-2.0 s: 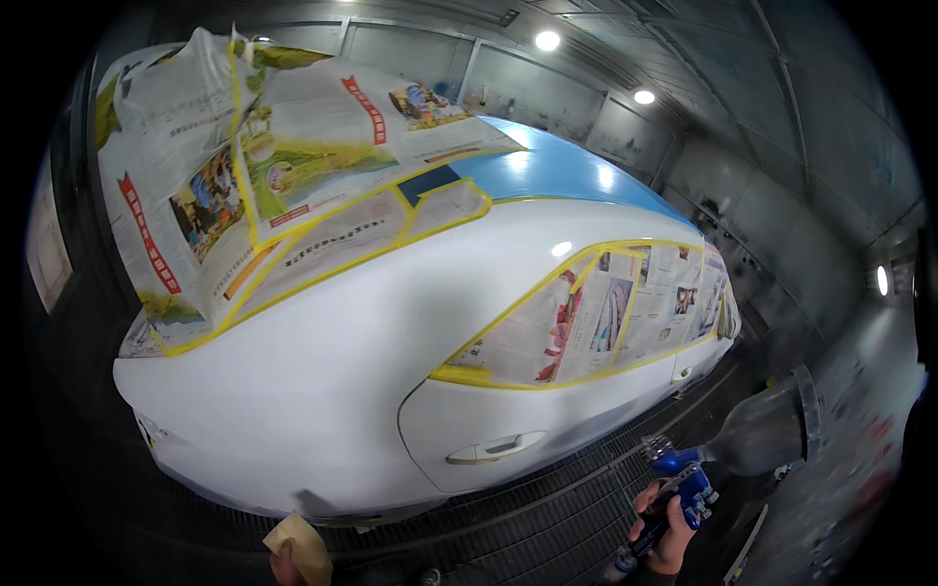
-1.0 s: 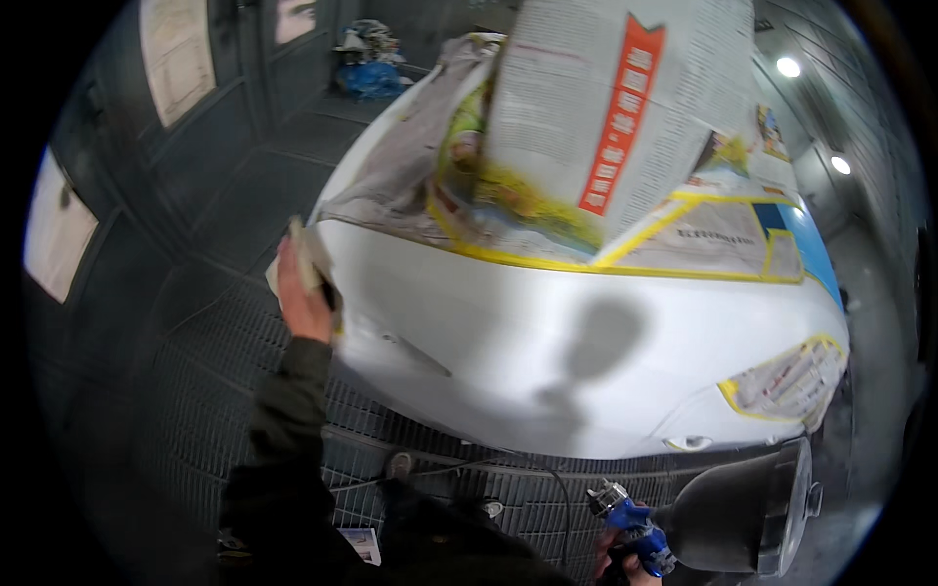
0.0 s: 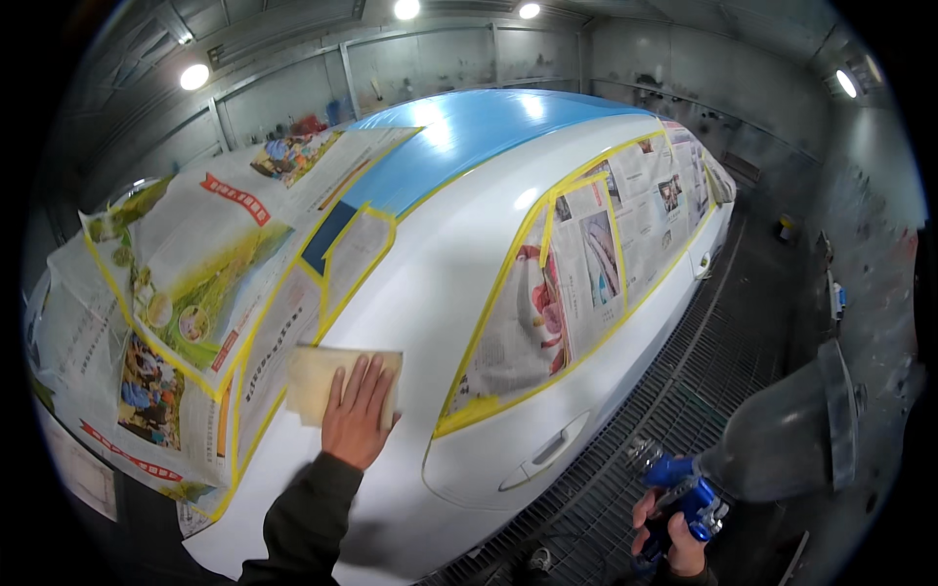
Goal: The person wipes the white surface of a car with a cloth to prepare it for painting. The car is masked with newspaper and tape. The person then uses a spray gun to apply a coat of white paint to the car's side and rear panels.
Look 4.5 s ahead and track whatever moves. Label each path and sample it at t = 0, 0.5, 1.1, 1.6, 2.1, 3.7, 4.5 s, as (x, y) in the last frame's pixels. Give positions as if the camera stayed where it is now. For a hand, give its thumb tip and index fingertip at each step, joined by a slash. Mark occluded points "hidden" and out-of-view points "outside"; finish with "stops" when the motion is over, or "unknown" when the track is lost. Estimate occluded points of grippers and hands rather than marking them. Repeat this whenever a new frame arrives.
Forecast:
beige wiping cloth: (340, 385) (490, 176) (432, 261) (271, 554) (440, 451) (350, 572) (496, 420)
blue spray gun with grey paint cup: (686, 481) (701, 459) (635, 535) outside outside outside (649, 578)
left hand: (386, 419)/(376, 373) (524, 228)/(532, 192) (476, 327)/(492, 289) (299, 579)/(317, 567) (450, 499)/(474, 486) (356, 578)/(374, 578) (512, 460)/(533, 435)
right hand: (675, 515)/(655, 487) (682, 482)/(664, 482) (611, 561)/(600, 555) outside outside outside outside/(633, 584)

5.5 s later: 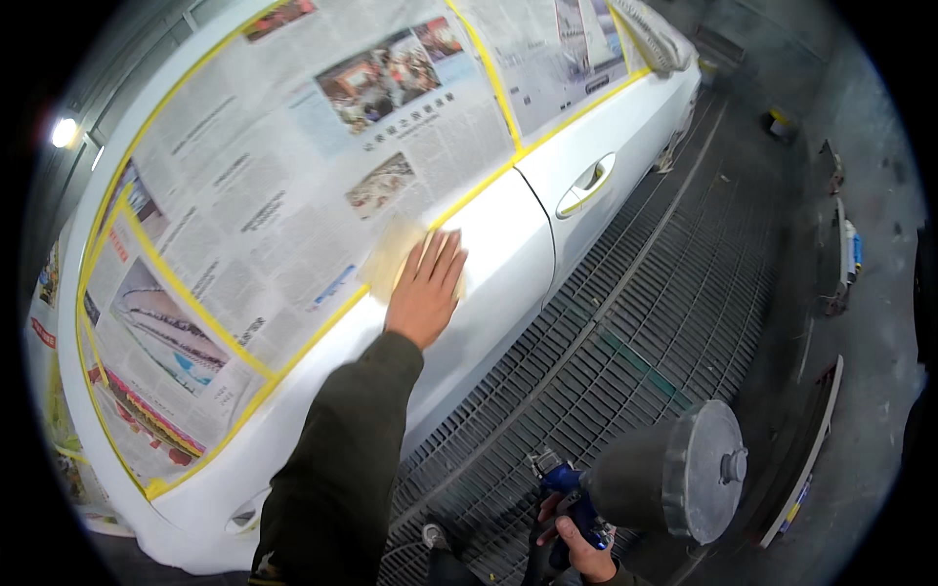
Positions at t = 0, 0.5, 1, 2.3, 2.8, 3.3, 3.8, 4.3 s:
beige wiping cloth: (406, 261) (451, 292) (234, 475) (297, 522) (496, 274) (375, 444) (475, 375) (501, 346)
blue spray gun with grey paint cup: (577, 495) (636, 441) (535, 464) (513, 449) (556, 430) (565, 432) (596, 434) (626, 432)
left hand: (456, 301)/(464, 256) (481, 321)/(490, 290) (263, 475)/(244, 448) (302, 492)/(277, 506) (517, 298)/(533, 275) (388, 439)/(401, 422) (473, 379)/(491, 365) (493, 360)/(496, 348)
right hand: (559, 516)/(554, 507) (609, 471)/(597, 467) (535, 506)/(527, 502) (510, 470)/(506, 465) (547, 446)/(543, 444) (552, 450)/(549, 443) (580, 450)/(575, 445) (607, 448)/(604, 441)

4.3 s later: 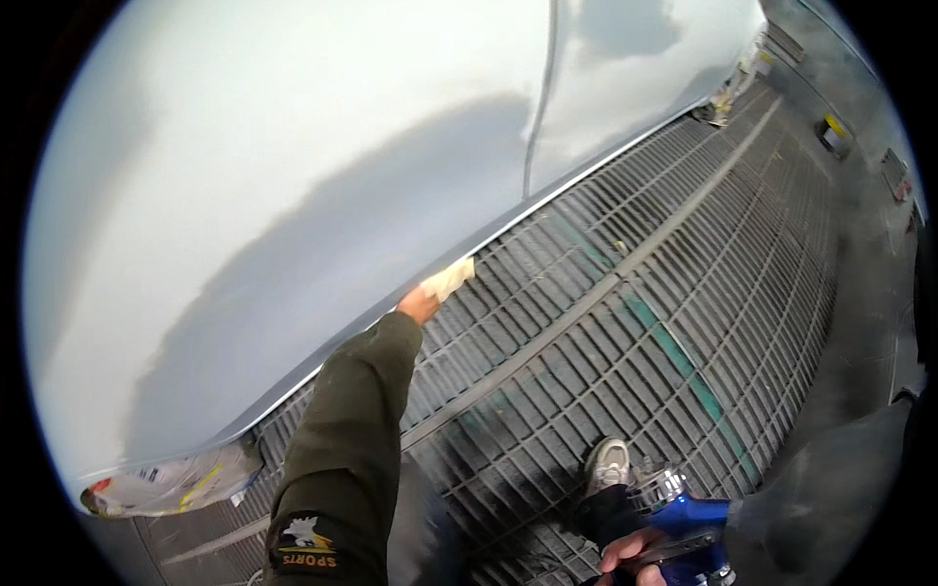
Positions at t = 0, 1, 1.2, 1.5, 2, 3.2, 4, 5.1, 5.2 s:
beige wiping cloth: (448, 277) hidden (93, 465) (254, 400) (376, 238) outside outside outside outside
blue spray gun with grey paint cup: (698, 524) (404, 500) (381, 527) (527, 515) (648, 497) hidden (838, 75) (767, 109) (768, 105)
grey air hose: hidden (279, 577) (204, 580) hidden hidden hidden (819, 35) hidden hidden
right hand: (632, 564)/(626, 540) (414, 545)/(411, 520) (396, 566)/(392, 540) (503, 550)/(481, 536) (627, 546)/(612, 535) unknown

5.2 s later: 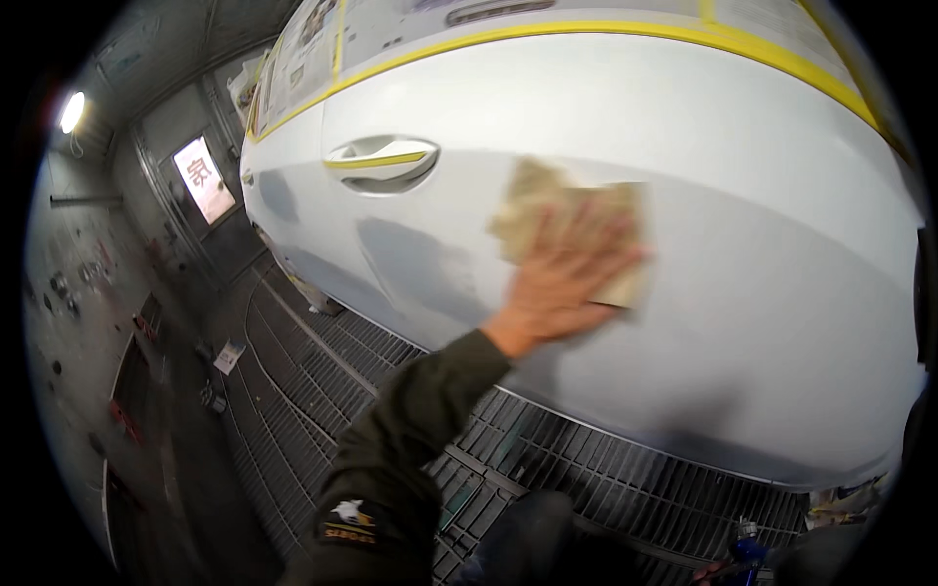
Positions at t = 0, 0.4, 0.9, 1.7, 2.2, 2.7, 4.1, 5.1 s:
beige wiping cloth: (569, 227) (369, 196) (341, 259) (738, 494) (362, 343) (724, 495) (457, 426) (840, 475)
blue spray gun with grey paint cup: (749, 554) (716, 544) (671, 560) outside outside hidden outside hidden
left hand: (618, 298)/(643, 242) (420, 209)/(392, 165) (363, 247)/(346, 239) (717, 508)/(743, 497) (364, 344)/(381, 331) (720, 502)/(748, 494) (442, 425)/(446, 413) (824, 494)/(838, 490)
right hand: (690, 581)/(703, 562) (657, 566)/(674, 544) (631, 578)/(651, 558) outside outside unknown

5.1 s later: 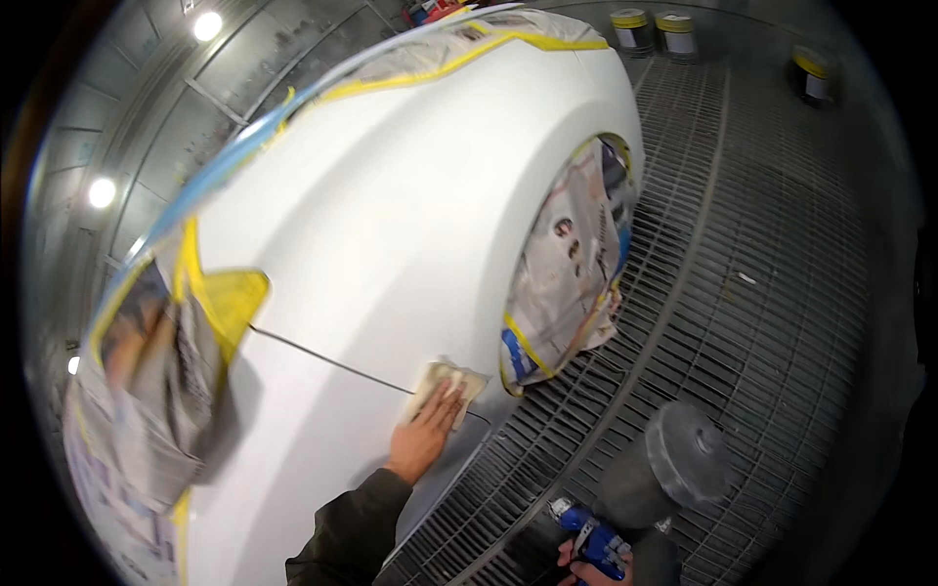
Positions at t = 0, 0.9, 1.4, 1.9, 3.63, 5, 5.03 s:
beige wiping cloth: (444, 391) (314, 188) (547, 113) (510, 231) (623, 141) (637, 183) (632, 167)
blue spray gun with grey paint cup: (594, 535) (669, 157) (745, 138) (746, 86) (710, 135) (718, 130) (715, 126)
left hand: (442, 419)/(461, 393) (357, 212)/(355, 174) (570, 127)/(571, 111) (542, 237)/(566, 215) (623, 154)/(621, 128) (639, 195)/(639, 182) (637, 181)/(641, 165)
right hand: (570, 560)/(566, 543) (666, 177)/(650, 180) (754, 138)/(743, 151) (756, 86)/(747, 101) (718, 150)/(717, 155) (727, 144)/(723, 146) (724, 145)/(720, 148)

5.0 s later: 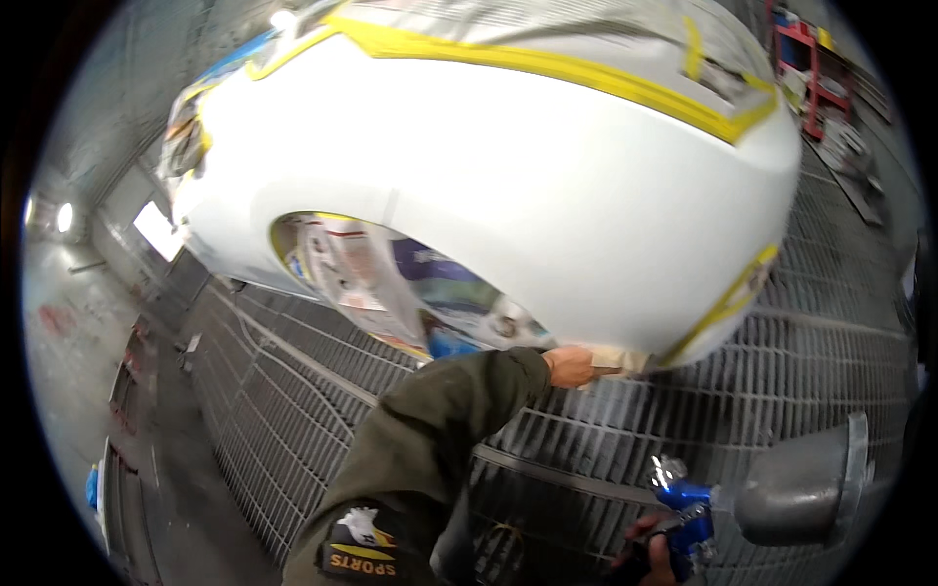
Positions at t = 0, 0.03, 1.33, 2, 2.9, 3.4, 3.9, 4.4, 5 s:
beige wiping cloth: (616, 362) (617, 340) (721, 339) (760, 500) hidden hidden hidden (795, 202) (754, 97)
blue spray gun with grey paint cup: (692, 508) (702, 500) (818, 538) hidden hidden hidden hidden hidden hidden
left hand: (592, 368)/(619, 365) (593, 355)/(628, 356) (706, 367)/(720, 351) (767, 506)/(773, 481) unknown
right hand: (653, 527)/(647, 517) (649, 521)/(642, 510) (803, 538)/(798, 519) unknown

